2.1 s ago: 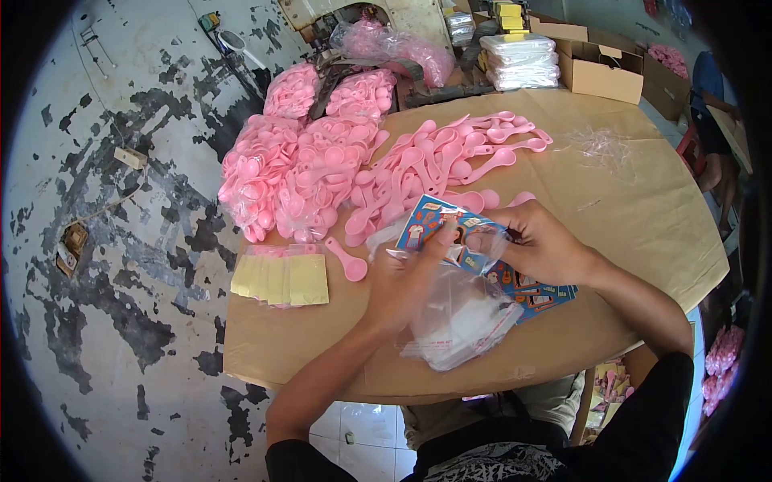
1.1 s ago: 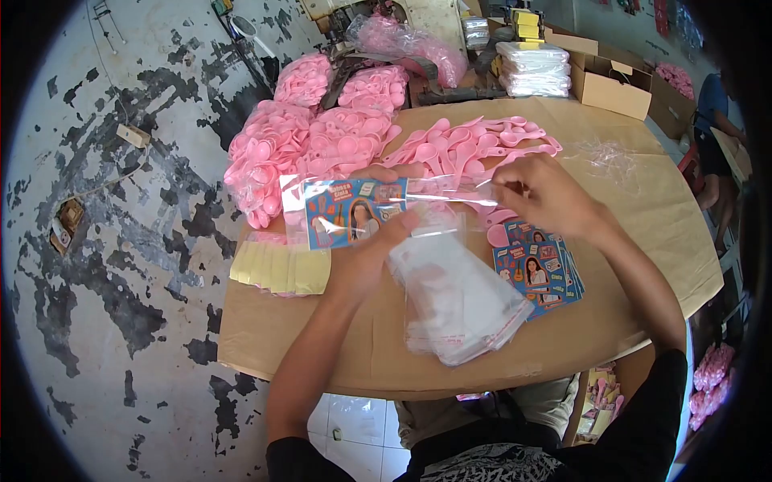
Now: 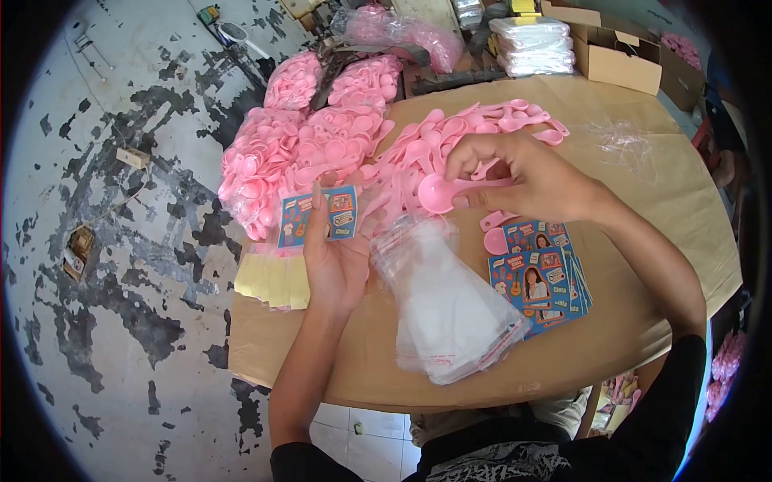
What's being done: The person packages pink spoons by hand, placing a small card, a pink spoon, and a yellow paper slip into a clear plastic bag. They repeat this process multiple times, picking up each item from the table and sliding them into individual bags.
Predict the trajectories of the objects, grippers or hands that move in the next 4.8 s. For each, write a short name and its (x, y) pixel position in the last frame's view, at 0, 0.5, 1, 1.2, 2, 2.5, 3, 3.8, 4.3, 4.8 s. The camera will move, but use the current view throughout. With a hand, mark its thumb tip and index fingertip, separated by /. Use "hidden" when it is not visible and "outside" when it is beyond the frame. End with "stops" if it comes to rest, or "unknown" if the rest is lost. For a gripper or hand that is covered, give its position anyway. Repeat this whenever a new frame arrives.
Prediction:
blue printed card with yellow back: (318, 216) (368, 238) (549, 229) (571, 282) (506, 360) (491, 353) (485, 354) (477, 332) (482, 336) (474, 328)
clear plastic bag: (356, 210) (393, 235) (554, 213) (565, 267) (507, 323) (490, 326) (486, 329) (471, 291) (480, 300) (471, 293)
pink plastic spoon: (456, 189) (438, 230) (535, 219) (564, 261) (530, 317) (512, 305) (507, 304) (491, 279) (500, 284) (490, 276)
left hand: (312, 196)/(334, 171) (346, 238)/(396, 185) (402, 273)/(400, 186) (510, 373)/(501, 257) (510, 327)/(531, 301) (470, 285)/(485, 251) (475, 290)/(488, 261) (449, 263)/(466, 232) (454, 259)/(476, 244) (431, 246)/(460, 228)
right hand: (465, 198)/(456, 180) (456, 234)/(446, 214) (611, 183)/(617, 171) (514, 276)/(515, 271) (506, 273)/(488, 251) (488, 261)/(486, 244) (498, 265)/(501, 249) (562, 90)/(556, 92) (607, 122)/(590, 119) (550, 152)/(544, 151)

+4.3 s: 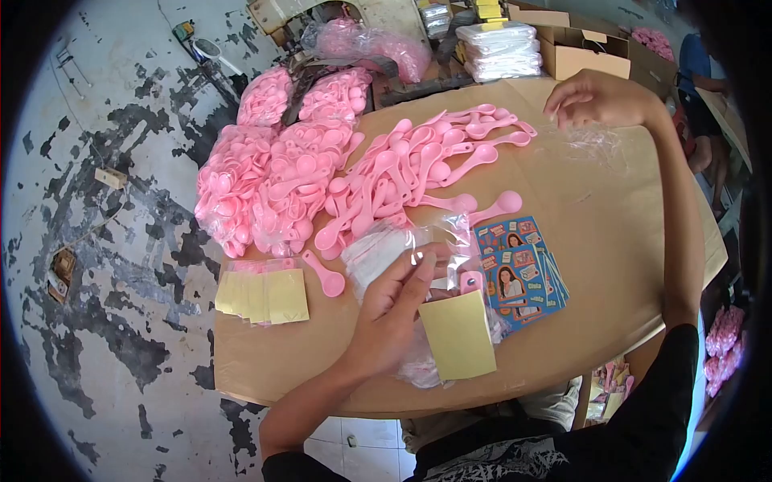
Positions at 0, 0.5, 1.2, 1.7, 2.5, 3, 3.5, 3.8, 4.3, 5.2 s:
blue printed card with yellow back: (458, 336) (446, 330) (426, 313) (434, 292) (429, 299) (421, 272) (303, 312) (262, 324) (221, 334) (217, 325)
clear plastic bag: (454, 301) (440, 297) (425, 298) (429, 281) (427, 288) (419, 265) (203, 331) (204, 330) (218, 330) (216, 322)
pink plastic spoon: (472, 284) (461, 278) (427, 267) (422, 241) (425, 250) (418, 237) (200, 330) (201, 330) hidden hidden
left hand: (424, 264)/(446, 248) (399, 252)/(428, 233) (385, 248)/(411, 224) (383, 255)/(399, 223) (384, 278)/(375, 279) (407, 278)/(370, 271) (208, 345)/(208, 360) (204, 341)/(206, 350) (196, 321)/(192, 310) (218, 328)/(200, 310)
right hand: (572, 119)/(555, 118) (514, 152)/(509, 152) (435, 270)/(426, 258) (441, 237)/(414, 234) (466, 240)/(445, 258) (466, 234)/(424, 227) (506, 175)/(459, 154) (506, 200)/(452, 170) (515, 198)/(470, 172) (449, 295)/(442, 244)

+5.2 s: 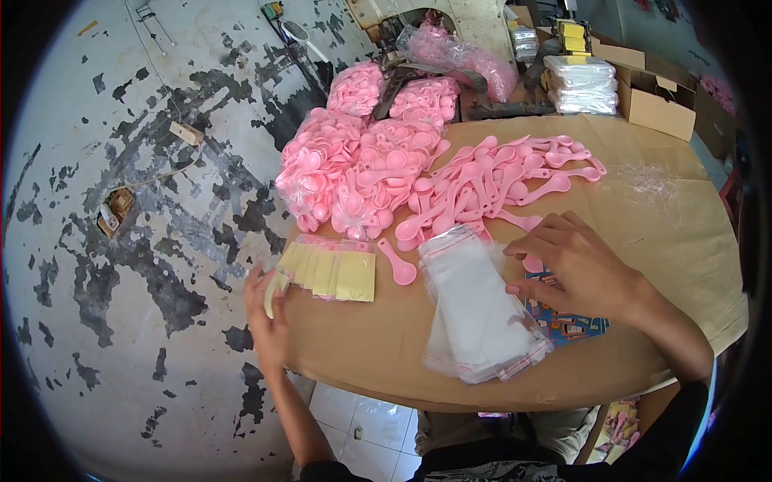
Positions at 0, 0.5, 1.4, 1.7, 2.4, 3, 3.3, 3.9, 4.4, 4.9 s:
blue printed card with yellow back: (557, 308) (557, 308) (557, 308) (557, 308) (557, 298) (546, 225) (548, 233) (549, 240) (539, 245) (541, 252)
clear plastic bag: (480, 301) (480, 302) (518, 288) (527, 234) (473, 216) (450, 232) (457, 235) (465, 224) (497, 238) (487, 242)
left hand: (283, 291)/(270, 271) (452, 352)/(467, 318) (454, 345)/(471, 304) (453, 343)/(463, 293) (466, 198)/(480, 200) (461, 209)/(479, 209) (473, 211)/(492, 214) (455, 205)/(481, 199) (487, 219)/(506, 214) (495, 227)/(503, 214)
right hand: (517, 297)/(518, 252) (506, 306)/(504, 258) (518, 268)/(493, 210) (555, 220)/(528, 172) (578, 303)/(578, 274) (567, 236)/(561, 231) (564, 254)/(565, 254) (565, 256)/(559, 255) (558, 268)/(551, 261) (555, 267)/(548, 259)

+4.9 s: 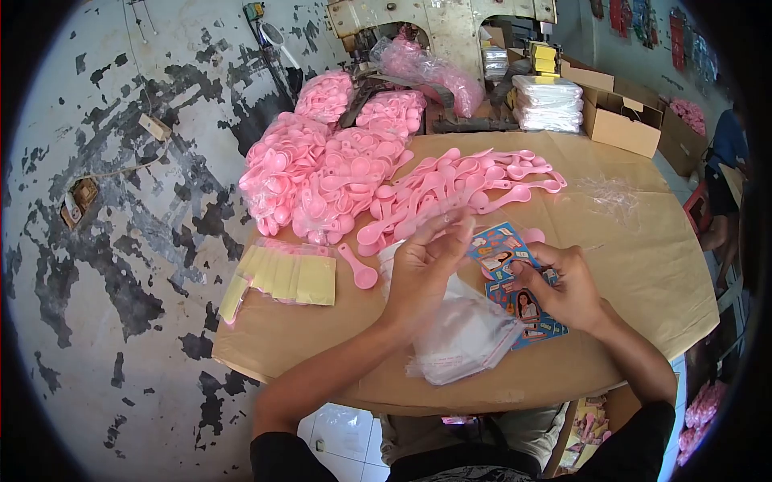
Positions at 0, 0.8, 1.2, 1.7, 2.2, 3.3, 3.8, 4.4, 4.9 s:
blue printed card with yellow back: (503, 254) (492, 272) (500, 276) (462, 293) (312, 198) (359, 216) (479, 214) (479, 330) (485, 338)
clear plastic bag: (452, 241) (488, 273) (503, 269) (497, 295) (353, 196) (389, 211) (502, 204) (481, 294) (485, 307)
pink plastic spoon: hidden hidden hidden hidden hidden (437, 201) (513, 207) (482, 276) (490, 291)
left hand: (460, 228)/(467, 217) (519, 279)/(513, 232) (496, 258)/(512, 232) (528, 323)/(527, 291) (370, 192)/(355, 170) (394, 216)/(392, 182) (432, 224)/(418, 191) (504, 315)/(518, 278) (456, 264)/(464, 248)
right hand: (518, 267)/(511, 260) (513, 283)/(507, 266) (521, 276)/(515, 271) (520, 280)/(509, 276) (483, 184)/(476, 179) (465, 197)/(461, 198) (545, 183)/(547, 183) (481, 182)/(479, 158) (495, 247)/(486, 228)

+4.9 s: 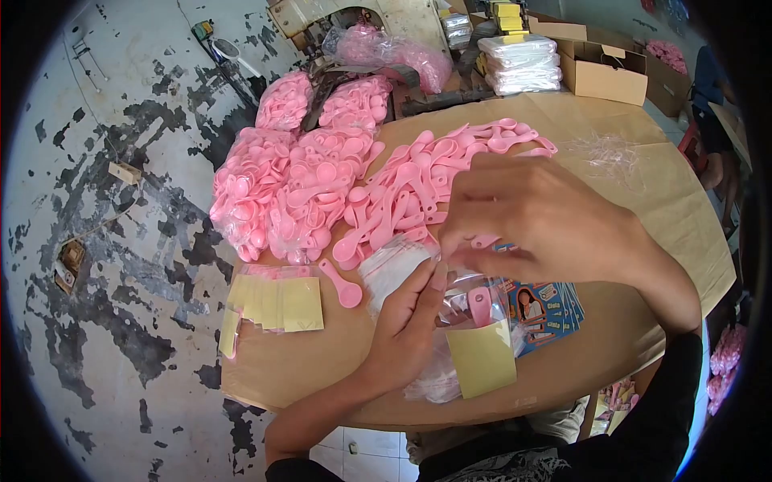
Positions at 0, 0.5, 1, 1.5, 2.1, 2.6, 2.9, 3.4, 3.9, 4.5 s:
blue printed card with yellow back: (481, 359) (481, 368) (471, 333) (484, 337) (488, 352) (498, 351) (504, 346) (502, 350) (503, 358) (221, 352)
clear plastic bag: (475, 328) (477, 339) (460, 299) (477, 299) (490, 330) (497, 333) (503, 329) (501, 336) (504, 344) (218, 344)
pink plastic spoon: (480, 308) (483, 318) (463, 279) (483, 283) (499, 303) (502, 307) (502, 302) (507, 300) (508, 307) (211, 322)
left hand: (437, 279)/(446, 254) (452, 291)/(459, 268) (412, 253)/(432, 225) (452, 268)/(476, 259) (464, 278)/(494, 266) (476, 295)/(492, 272) (478, 296)/(496, 271) (465, 310)/(490, 307) (495, 342)/(470, 315) (198, 324)/(200, 312)
right hand: (477, 261)/(462, 241) (479, 266)/(479, 251) (606, 90)/(612, 98) (561, 224)/(548, 205) (515, 311)/(500, 291) (524, 295)/(504, 283) (531, 290)/(510, 279) (545, 288)/(527, 301) (542, 319)/(529, 276) (564, 257)/(556, 231)

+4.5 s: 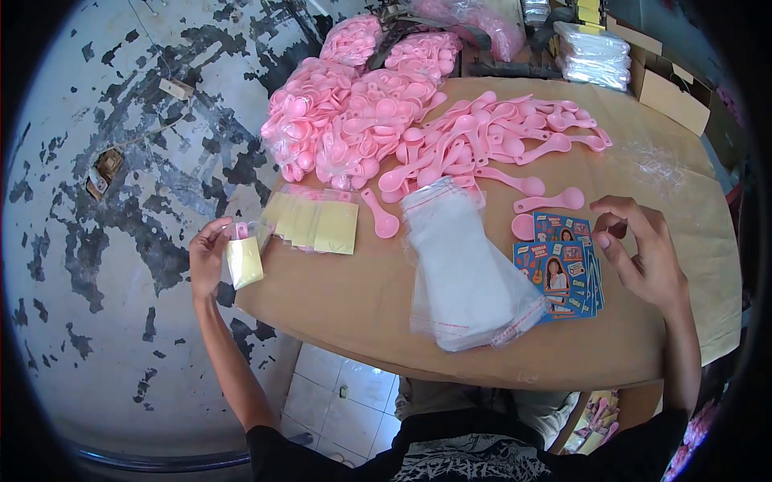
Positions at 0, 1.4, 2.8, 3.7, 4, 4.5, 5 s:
clear plastic bag: hidden hidden (467, 266) (480, 262) (568, 219) (481, 201) (460, 198)
blue printed card with yellow back: (554, 277) (554, 277) (554, 277) (554, 277) (554, 277) (572, 270) (569, 258)
left hand: (228, 231)/(233, 220) (259, 264)/(252, 245) (321, 267)/(305, 231) (444, 344)/(466, 298) (446, 346)/(467, 297) (471, 174)/(498, 175) (470, 188)/(486, 178)
right hand: (601, 235)/(598, 206) (584, 247)/(581, 225) (567, 257)/(567, 240) (528, 243)/(525, 238) (595, 179)/(576, 170) (579, 268)/(569, 226) (576, 261)/(573, 233)

